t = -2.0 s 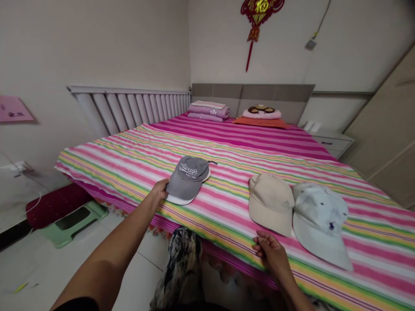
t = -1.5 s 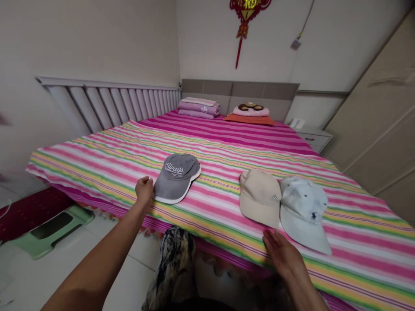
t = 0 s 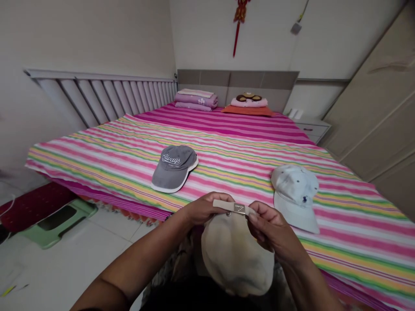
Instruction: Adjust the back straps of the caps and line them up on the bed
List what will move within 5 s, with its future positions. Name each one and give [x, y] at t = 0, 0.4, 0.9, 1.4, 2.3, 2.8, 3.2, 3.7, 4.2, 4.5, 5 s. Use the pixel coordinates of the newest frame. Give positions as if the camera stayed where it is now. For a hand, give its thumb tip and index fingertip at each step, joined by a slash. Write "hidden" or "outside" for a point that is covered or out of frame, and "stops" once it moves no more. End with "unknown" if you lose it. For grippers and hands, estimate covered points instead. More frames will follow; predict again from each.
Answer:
beige cap: [236, 249] [232, 253] [239, 261] [230, 246] [236, 229] [211, 175] [176, 158] [173, 165] stops
white cap with navy logo: [296, 196] [296, 196] [296, 196] [296, 196] [296, 196] [296, 196] [296, 196] [296, 196] [293, 193] [280, 186] [231, 232]
left hand: [231, 212]/[233, 208] [234, 213]/[237, 215] [240, 220]/[239, 220] [217, 190]/[217, 196] [199, 223]/[211, 219] [186, 179]/[188, 177] [157, 167]/[159, 164] [154, 175]/[153, 175] [168, 206]/[169, 211] [196, 205]/[199, 209] [221, 191]/[226, 185]
right hand: [248, 212]/[251, 221] [245, 212]/[250, 224] [246, 218]/[251, 226] [275, 201]/[257, 201] [264, 194]/[260, 190] [262, 200]/[248, 199] [257, 206]/[248, 204] [264, 207]/[260, 208] [303, 217]/[310, 217] [287, 211]/[290, 208] [280, 247]/[255, 234]

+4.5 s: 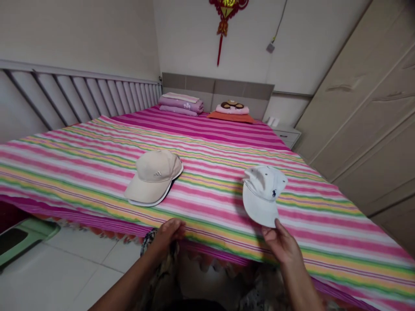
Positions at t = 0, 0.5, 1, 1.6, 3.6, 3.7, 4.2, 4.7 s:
white cap with navy logo: [263, 194] [216, 257] [221, 287] [226, 289] [209, 205] [212, 209] [215, 207] [162, 149]
left hand: [179, 219]/[184, 223] [206, 205]/[211, 197] [218, 237]/[224, 225] [220, 236]/[226, 230] [194, 206]/[192, 204] [196, 208]/[197, 209] [196, 219]/[202, 208] [137, 167]/[142, 160]
right hand: [270, 218]/[273, 214] [266, 262]/[241, 247] [240, 237]/[242, 241] [234, 226]/[238, 238] [223, 197]/[221, 200] [222, 198]/[217, 200] [231, 205]/[230, 203] [229, 209]/[231, 205]

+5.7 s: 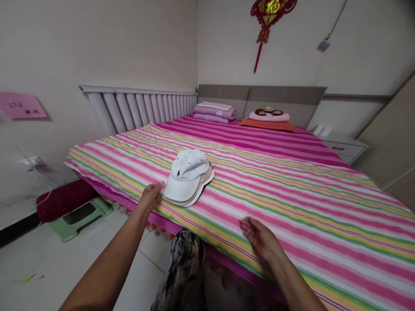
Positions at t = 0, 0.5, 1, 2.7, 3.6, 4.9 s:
white cap with navy logo: [187, 175] [188, 175] [197, 175] [204, 179] [204, 180] [202, 183]
left hand: [165, 182]/[164, 183] [174, 179]/[180, 182] [184, 181]/[188, 181] [196, 204]/[184, 185] unknown
right hand: [247, 217]/[246, 218] [199, 186]/[196, 189] [206, 186]/[204, 188] unknown

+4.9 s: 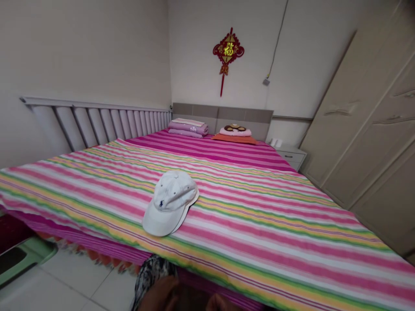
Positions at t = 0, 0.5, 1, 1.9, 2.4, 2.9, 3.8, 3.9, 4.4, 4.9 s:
white cap with navy logo: [171, 200] [171, 200] [171, 200] [171, 200] [172, 200] [170, 199] [217, 254] [217, 254] [219, 292] [212, 304]
left hand: [172, 295]/[180, 284] outside [203, 219]/[199, 247] [167, 225]/[163, 239] [148, 226]/[145, 228] [151, 223]/[147, 222] [178, 218]/[193, 219] [183, 221]/[190, 214] [206, 240]/[212, 235] [220, 243]/[221, 242]

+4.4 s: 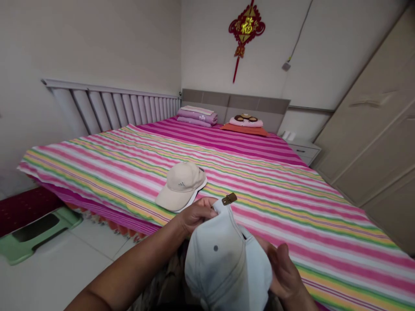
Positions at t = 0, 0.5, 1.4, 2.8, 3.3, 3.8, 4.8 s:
white cap with navy logo: [226, 259] [221, 266] [218, 271] [213, 268] [214, 272] [214, 272] [214, 279]
left hand: [217, 216]/[222, 213] [230, 219]/[231, 219] [235, 226]/[231, 215] [225, 214]/[227, 208] [228, 224]/[225, 211] [231, 226]/[231, 213] [233, 227]/[234, 212]
right hand: [282, 242]/[244, 244] [264, 246]/[254, 246] [234, 220]/[238, 230] [241, 221]/[248, 236] [237, 223]/[241, 237] [234, 220]/[238, 232] [237, 222]/[239, 234]

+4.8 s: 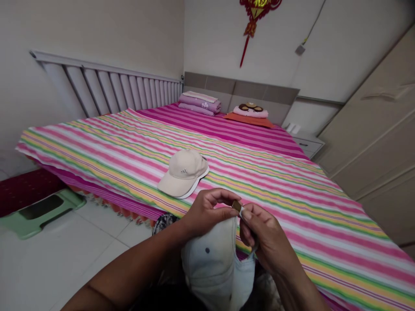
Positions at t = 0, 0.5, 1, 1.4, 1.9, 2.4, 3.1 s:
white cap with navy logo: [217, 261] [217, 261] [218, 260] [225, 259] [232, 261] [233, 259] [239, 258]
left hand: [239, 214]/[239, 200] [237, 215]/[237, 189] [239, 214]/[238, 188] [244, 213]/[241, 185] [241, 196]/[237, 203] [240, 205]/[235, 205] [241, 212]/[237, 218]
right hand: [243, 209]/[243, 220] [247, 209]/[242, 218] [249, 210]/[242, 220] [246, 210]/[248, 217] [249, 210]/[252, 217] [251, 213]/[252, 233] [259, 211]/[263, 225]

